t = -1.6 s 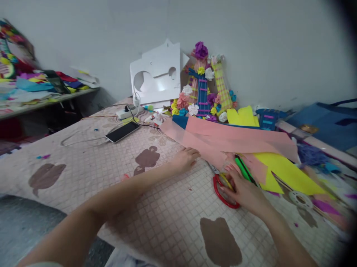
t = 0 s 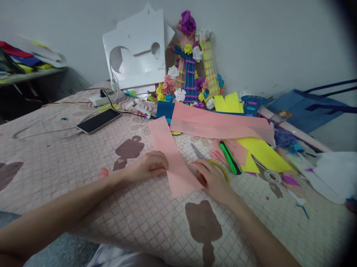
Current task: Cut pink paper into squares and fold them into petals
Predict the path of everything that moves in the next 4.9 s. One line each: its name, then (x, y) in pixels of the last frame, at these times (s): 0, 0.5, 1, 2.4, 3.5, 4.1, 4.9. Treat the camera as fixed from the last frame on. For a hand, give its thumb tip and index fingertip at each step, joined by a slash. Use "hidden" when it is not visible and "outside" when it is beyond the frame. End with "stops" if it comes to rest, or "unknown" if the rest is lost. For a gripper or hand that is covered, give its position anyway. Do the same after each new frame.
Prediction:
pink paper strip: (173, 156) (172, 167) (169, 163) (165, 150) stops
left hand: (167, 170)/(168, 171) (163, 179)/(165, 179) (158, 178)/(167, 168) (156, 161)/(157, 140) (155, 158)/(159, 145) stops
right hand: (200, 178)/(188, 166) (188, 180)/(182, 181) (183, 174)/(181, 171) (176, 168)/(176, 156) (176, 167)/(175, 159) stops

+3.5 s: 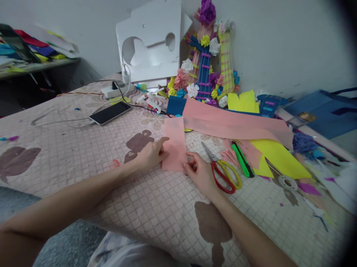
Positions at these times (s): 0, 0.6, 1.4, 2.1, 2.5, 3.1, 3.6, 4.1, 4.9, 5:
left hand: (164, 153)/(169, 141) (165, 152)/(169, 140) (165, 153)/(169, 143) (166, 153)/(169, 145) (166, 153)/(169, 144) (166, 152)/(169, 144) (165, 146)/(168, 143) (169, 155)/(173, 154) stops
right hand: (186, 164)/(185, 156) (186, 164)/(185, 156) (186, 165)/(185, 157) (188, 164)/(185, 157) (190, 157)/(184, 150) (175, 162)/(171, 148) (175, 162)/(171, 149) (178, 157)/(174, 147) (171, 193)/(165, 170) (168, 195)/(163, 171)

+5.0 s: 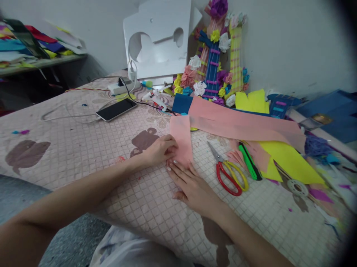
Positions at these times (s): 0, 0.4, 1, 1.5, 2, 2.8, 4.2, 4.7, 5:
pink paper strip: (182, 141) (182, 142) (181, 141) (183, 140) (182, 140) (185, 140) (186, 162) stops
left hand: (174, 153)/(179, 150) (176, 153)/(178, 150) (172, 166)/(174, 140) (174, 149)/(183, 147) (176, 156)/(184, 154) (185, 160)/(185, 162) (198, 146)/(183, 149) (197, 147)/(193, 147) (196, 148)/(190, 146)
right hand: (172, 194)/(168, 170) (168, 203)/(163, 176) (188, 190)/(182, 168) (200, 172)/(194, 162) (197, 168)/(187, 164) (204, 160)/(194, 169) (220, 159)/(220, 164) (222, 156)/(223, 162) (223, 156)/(223, 162)

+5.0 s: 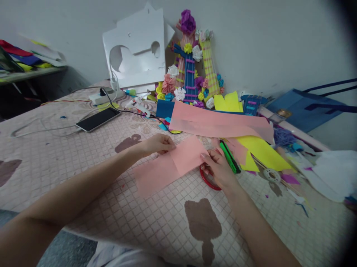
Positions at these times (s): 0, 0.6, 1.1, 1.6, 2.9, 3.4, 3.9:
left hand: (177, 149)/(173, 148) (179, 150)/(175, 149) (178, 155)/(175, 157) (176, 157)/(176, 155) (176, 161)/(179, 150) stops
right hand: (202, 155)/(203, 159) (202, 155)/(204, 159) (202, 154)/(203, 160) (202, 154)/(203, 159) (202, 154)/(204, 159) (203, 154)/(202, 158) (208, 149)/(201, 154)

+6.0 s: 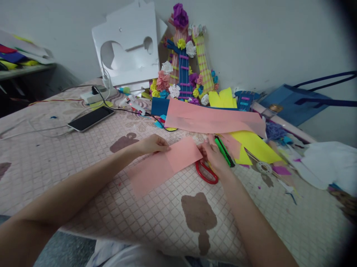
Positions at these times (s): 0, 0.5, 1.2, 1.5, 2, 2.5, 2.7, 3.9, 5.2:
pink paper strip: (166, 164) (163, 162) (157, 162) (159, 161) (161, 160) (161, 161) (163, 162) (162, 166) (158, 165)
left hand: (171, 151)/(168, 153) (168, 150)/(165, 151) (182, 137)/(176, 144) (173, 151)/(168, 150) (173, 142)/(168, 144) (172, 148)/(163, 152) (171, 150)/(164, 153) (171, 154)/(167, 157) (167, 154)/(164, 156)
right hand: (204, 140)/(196, 152) (194, 151)/(194, 154) (190, 153)/(189, 157) (192, 152)/(192, 155) (195, 152)/(194, 154) (195, 151)/(195, 154) (196, 150)/(195, 153) (190, 152)/(187, 153) (186, 156)/(190, 162)

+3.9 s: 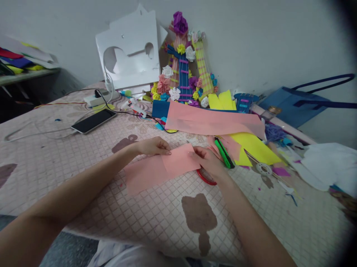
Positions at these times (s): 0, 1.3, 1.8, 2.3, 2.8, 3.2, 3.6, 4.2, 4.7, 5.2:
pink paper strip: (163, 167) (159, 167) (156, 166) (155, 166) (155, 164) (156, 163) (156, 161) (148, 153) stops
red and yellow scissors: (202, 171) (202, 171) (202, 171) (202, 171) (202, 171) (202, 161) (202, 161) (199, 161) (194, 167) (194, 167)
left hand: (172, 155)/(168, 158) (168, 155)/(165, 157) (165, 154)/(163, 156) (172, 156)/(178, 148) (182, 141)/(180, 145) (176, 150)/(171, 150) (173, 145)/(173, 146) (159, 132)/(161, 132) (161, 133)/(161, 133) (161, 135)/(162, 135)
right hand: (190, 153)/(187, 155) (187, 157)/(191, 163) (184, 164)/(188, 167) (185, 166)/(187, 169) (185, 162)/(187, 165) (202, 167)/(206, 162) (204, 166)/(208, 164) (213, 164)/(185, 169) (209, 163)/(182, 183) (207, 163)/(179, 182)

